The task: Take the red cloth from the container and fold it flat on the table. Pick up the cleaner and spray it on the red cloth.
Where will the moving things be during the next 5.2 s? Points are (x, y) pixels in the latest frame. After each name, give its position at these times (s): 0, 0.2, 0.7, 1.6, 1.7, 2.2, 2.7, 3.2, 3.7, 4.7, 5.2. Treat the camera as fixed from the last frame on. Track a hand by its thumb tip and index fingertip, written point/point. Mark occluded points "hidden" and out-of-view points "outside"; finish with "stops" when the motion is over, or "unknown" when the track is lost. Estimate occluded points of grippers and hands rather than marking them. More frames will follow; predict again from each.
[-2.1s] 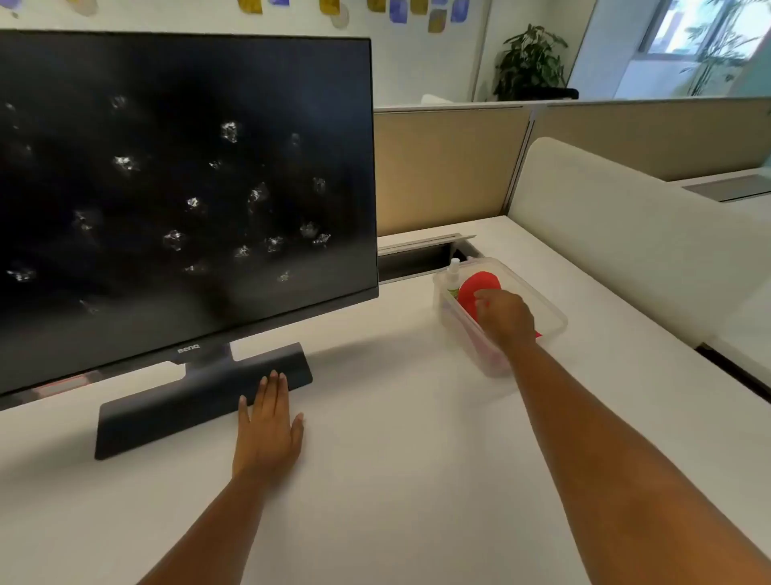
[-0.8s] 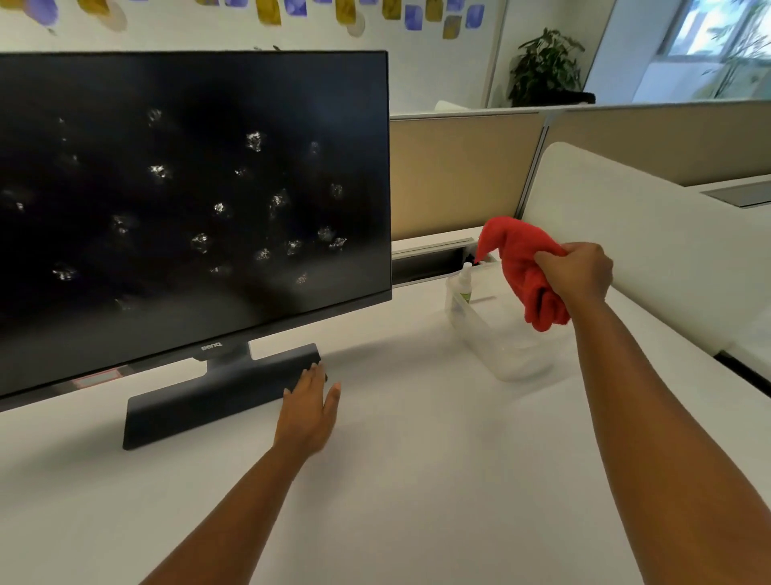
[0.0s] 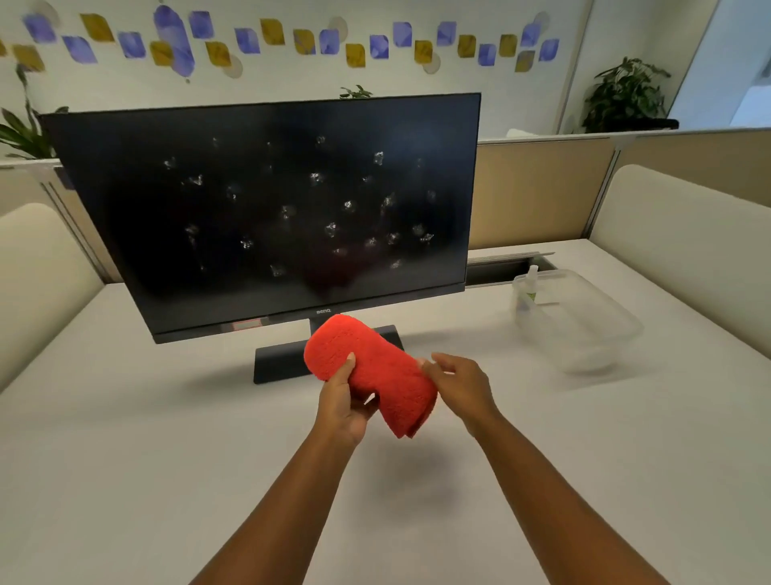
red cloth: (372, 368) (358, 381) (367, 374) (375, 360) (379, 402) (392, 432) (383, 419) stops
small white spray bottle with green label: (528, 289) (528, 289) (528, 289) (528, 289) (528, 289) (528, 289) (528, 289) (528, 289) (532, 285) (530, 261) (426, 316)
left hand: (359, 356)/(350, 360) (342, 369)/(337, 372) (322, 357)/(313, 368) (328, 397)/(341, 388) (339, 442)/(353, 435) (368, 434)/(364, 402) (382, 437)/(366, 396) (383, 409)/(368, 372) (387, 400)/(368, 363) (393, 378)/(378, 343) (432, 345)/(423, 318)
right hand: (412, 366)/(421, 364) (397, 377)/(402, 372) (381, 324)/(373, 317) (446, 365)/(427, 357) (448, 408)/(428, 401) (423, 407)/(418, 392) (397, 417)/(409, 381) (435, 358)/(436, 342) (529, 275)/(547, 268) (552, 236)/(553, 224) (441, 275)/(447, 255)

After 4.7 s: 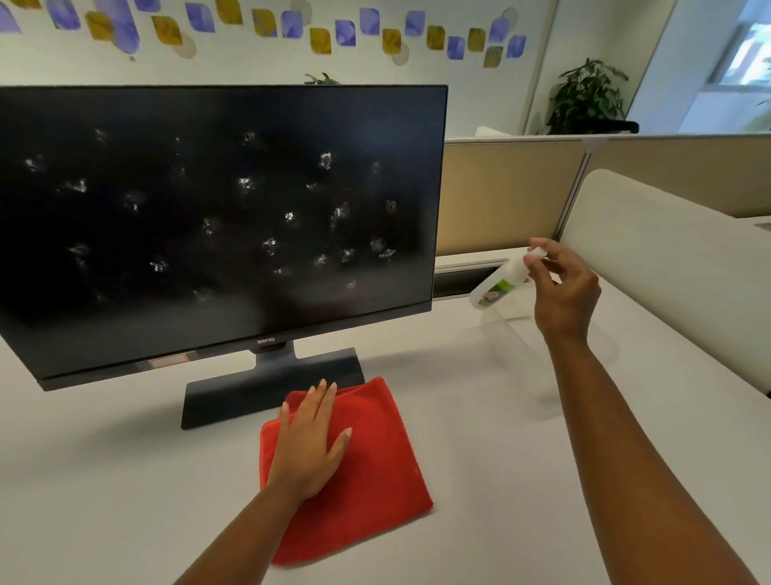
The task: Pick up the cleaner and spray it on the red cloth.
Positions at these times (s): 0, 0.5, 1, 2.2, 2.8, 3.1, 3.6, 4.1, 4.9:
small white spray bottle with green label: (505, 280) (383, 358) (361, 373) (332, 427) (332, 430) (374, 411) (347, 425) (324, 449) (402, 477)
left hand: (349, 420)/(332, 376) (390, 398)/(381, 360) (361, 427)/(386, 396) (290, 499)/(265, 433) (296, 507)/(272, 432) (296, 508)/(272, 432) (295, 508)/(272, 433) (287, 493)/(267, 432) (286, 502)/(273, 435)
right hand: (530, 256)/(532, 241) (401, 311)/(409, 286) (355, 360)/(360, 332) (331, 428)/(320, 385) (337, 430)/(322, 397) (377, 411)/(366, 379) (350, 421)/(340, 385) (325, 455)/(311, 412) (404, 473)/(387, 430)

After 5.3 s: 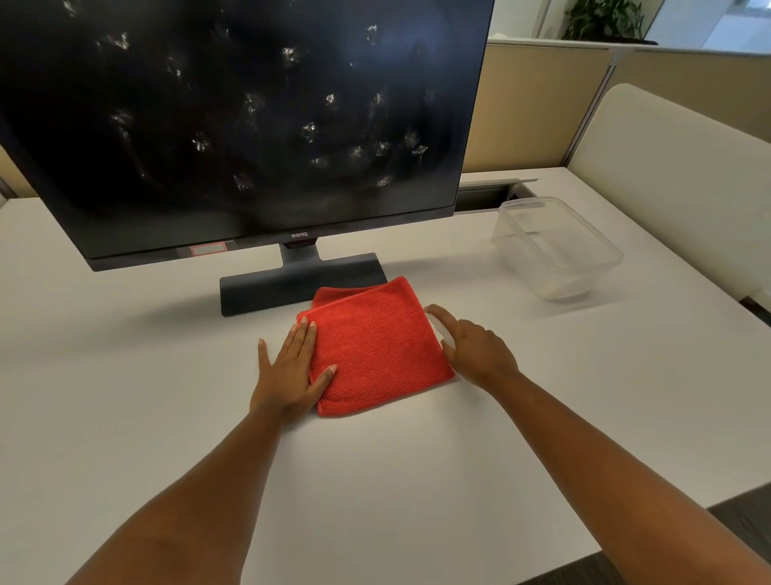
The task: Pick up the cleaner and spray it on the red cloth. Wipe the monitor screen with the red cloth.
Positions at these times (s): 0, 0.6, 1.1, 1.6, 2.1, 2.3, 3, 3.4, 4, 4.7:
red cloth: (372, 346) (372, 346) (372, 346) (372, 346) (372, 346) (372, 346) (376, 352) (366, 341) (255, 181) (188, 56)
small white spray bottle with green label: (443, 333) (404, 300) (384, 292) (461, 251) (454, 249) (451, 251) stops
left hand: (335, 366)/(312, 319) (336, 364)/(309, 317) (335, 362)/(306, 317) (334, 360)/(302, 315) (333, 358)/(299, 315) (333, 358)/(301, 316) (332, 360)/(298, 318) (322, 332)/(301, 302) (94, 193)/(39, 132) outside
right hand: (434, 331)/(426, 301) (402, 301)/(391, 273) (375, 297)/(372, 261) (451, 245)/(469, 220) (450, 250)/(462, 216) (446, 254)/(457, 217) (396, 320)/(417, 316) (367, 307)/(375, 310) (245, 132)/(247, 141) (139, 46)/outside

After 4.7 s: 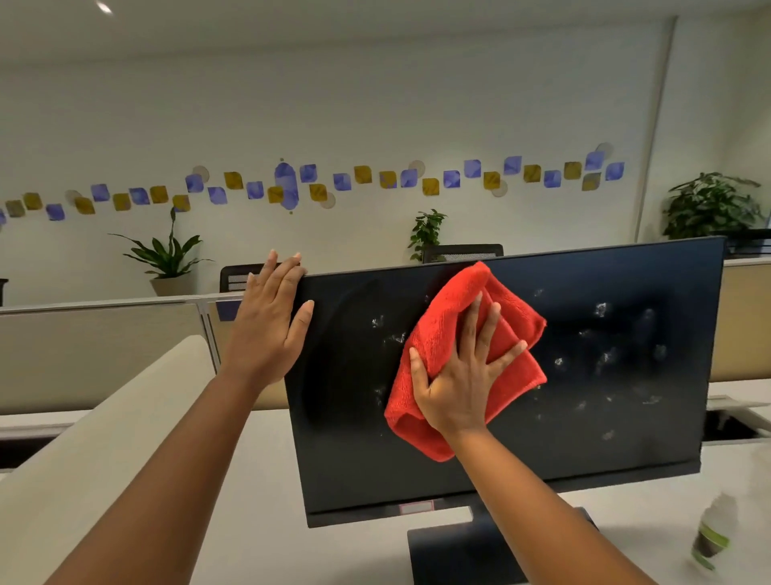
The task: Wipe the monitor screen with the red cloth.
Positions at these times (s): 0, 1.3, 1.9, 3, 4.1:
red cloth: (464, 356) (357, 328) (362, 344) (405, 502) (504, 319)
left hand: (308, 297)/(302, 261) (268, 265)/(309, 254) (271, 249)/(301, 247) (312, 294)/(311, 262) (385, 276)/(385, 253)
right hand: (411, 342)/(462, 295) (297, 335)/(317, 275) (306, 356)/(313, 297) (404, 558)/(365, 525) (450, 308)/(463, 260)

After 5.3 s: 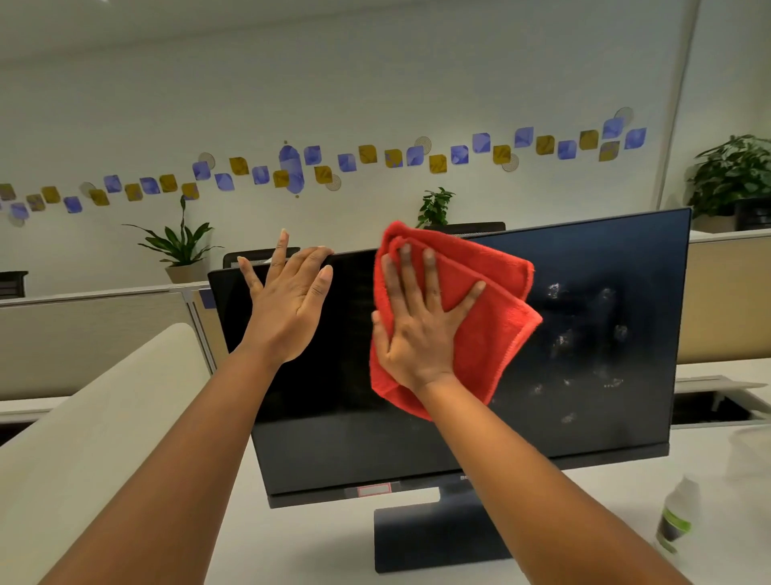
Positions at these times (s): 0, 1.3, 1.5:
red cloth: (449, 316) (419, 458) (450, 457)
right hand: (371, 314)/(386, 256) (371, 490)/(342, 454) (421, 485)/(383, 462)

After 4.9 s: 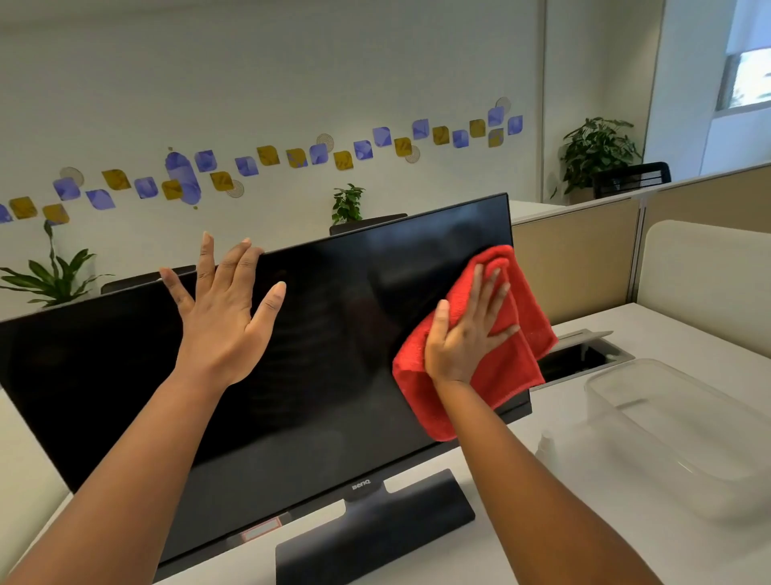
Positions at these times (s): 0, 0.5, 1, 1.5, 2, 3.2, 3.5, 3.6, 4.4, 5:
red cloth: (476, 344) (441, 400) (351, 408) (418, 426) (369, 469) (485, 358) (495, 253) (499, 273) (477, 409) (463, 285)
left hand: (277, 282)/(255, 237) (280, 280)/(257, 235) (281, 279)/(262, 242) (279, 277)/(263, 243) (269, 282)/(255, 245) (361, 275)/(337, 218) (367, 276)/(337, 218) (367, 277)/(341, 218) (358, 278)/(340, 218) (354, 278)/(342, 217)
right hand: (445, 300)/(484, 268) (394, 384)/(415, 339) (281, 415)/(286, 360) (358, 420)/(365, 374) (325, 489)/(308, 448) (484, 316)/(521, 291) (475, 211)/(506, 176) (473, 237)/(506, 202) (482, 348)/(519, 343) (395, 266)/(423, 222)

